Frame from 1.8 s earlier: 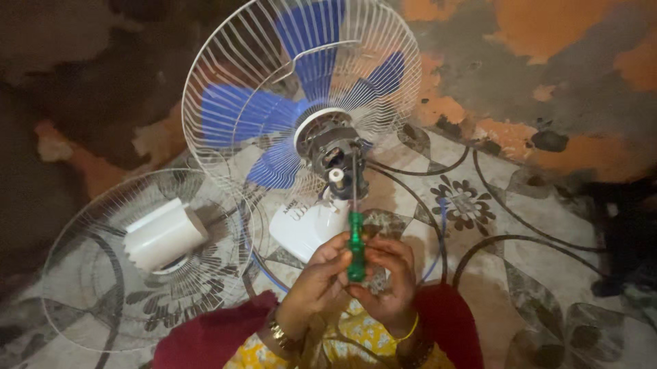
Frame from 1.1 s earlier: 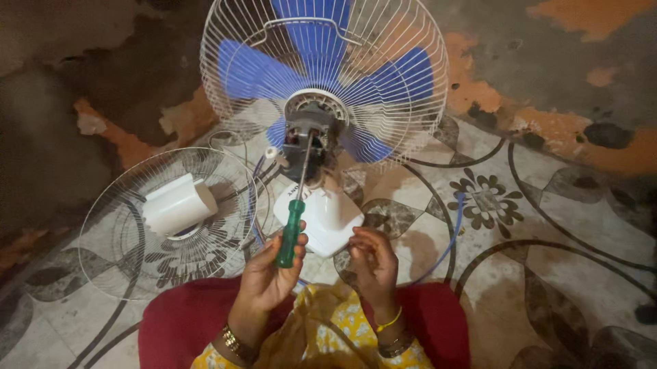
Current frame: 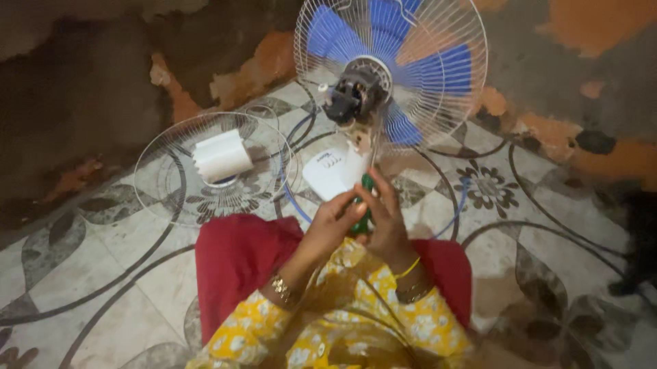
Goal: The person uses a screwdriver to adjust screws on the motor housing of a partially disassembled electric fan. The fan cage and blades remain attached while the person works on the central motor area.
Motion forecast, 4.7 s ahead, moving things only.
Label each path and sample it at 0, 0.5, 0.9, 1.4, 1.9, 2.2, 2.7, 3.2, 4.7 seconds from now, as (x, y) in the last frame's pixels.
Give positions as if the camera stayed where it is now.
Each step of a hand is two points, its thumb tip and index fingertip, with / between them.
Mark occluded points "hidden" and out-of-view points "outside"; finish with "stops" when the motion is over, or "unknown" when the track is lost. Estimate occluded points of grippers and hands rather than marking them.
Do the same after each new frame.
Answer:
green-handled screwdriver: (368, 179) (383, 152) (399, 140) (368, 144) (371, 150) (365, 151) (363, 150) (363, 149) (354, 150)
left hand: (362, 206)/(371, 193) (383, 148)/(384, 160) (386, 120)/(384, 132) (383, 205)/(370, 174) (375, 200)/(382, 185) (373, 196)/(379, 183) (369, 192)/(378, 180) (366, 189)/(368, 174) (358, 187)/(348, 173)
right hand: (351, 221)/(358, 186) (368, 166)/(376, 141) (386, 136)/(398, 131) (357, 162)/(361, 145) (363, 171)/(364, 158) (365, 175)/(362, 159) (362, 172)/(361, 156) stops

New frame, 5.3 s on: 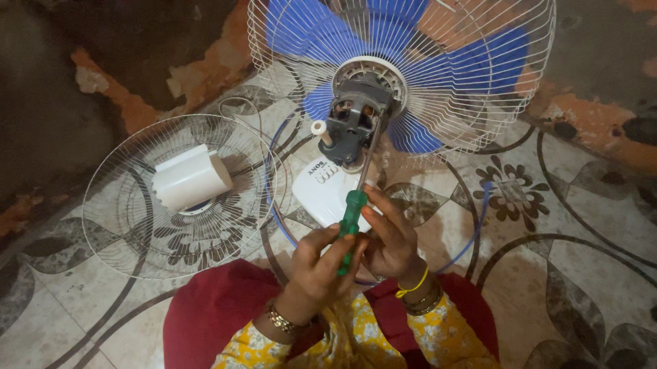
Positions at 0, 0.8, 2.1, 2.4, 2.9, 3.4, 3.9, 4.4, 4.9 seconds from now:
green-handled screwdriver: (357, 196) (361, 196) (376, 198) (380, 196) (384, 195) (385, 192) (387, 193) (388, 191) (393, 189)
left hand: (360, 247)/(350, 236) (373, 255)/(358, 228) (396, 287)/(367, 252) (390, 281)/(357, 259) (390, 280)/(358, 275) (389, 275)/(370, 273) (387, 272)/(366, 272) (388, 271)/(364, 260) (392, 278)/(390, 256)
right hand: (357, 234)/(366, 206) (355, 248)/(364, 213) (365, 255)/(380, 237) (369, 256)/(385, 233) (368, 258)/(390, 237) (362, 244)/(394, 236) (369, 251)/(391, 234) (372, 262)/(399, 238) (381, 253)/(408, 230)

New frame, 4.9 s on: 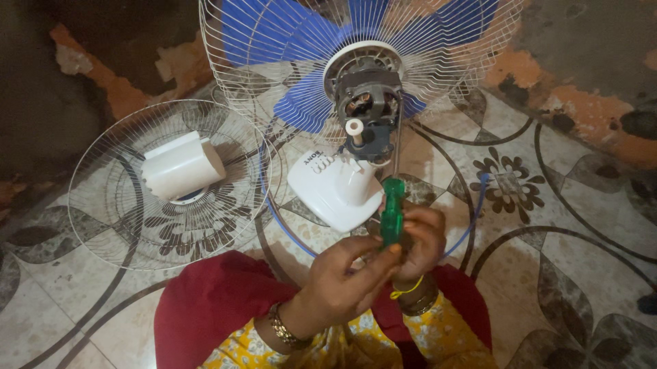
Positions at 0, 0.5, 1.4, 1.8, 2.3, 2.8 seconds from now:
green-handled screwdriver: (394, 180) (395, 185) (419, 181) (418, 183) (418, 182) (427, 179)
left hand: (392, 271)/(392, 249) (402, 289)/(381, 253) (366, 224)/(357, 175) (369, 222)/(365, 177) (377, 230)/(384, 186) (378, 210)/(383, 159)
right hand: (381, 246)/(408, 222) (412, 206)/(385, 179) (434, 193)/(411, 179) (436, 184)/(403, 172) (436, 187)/(418, 190) (425, 194)/(434, 170)

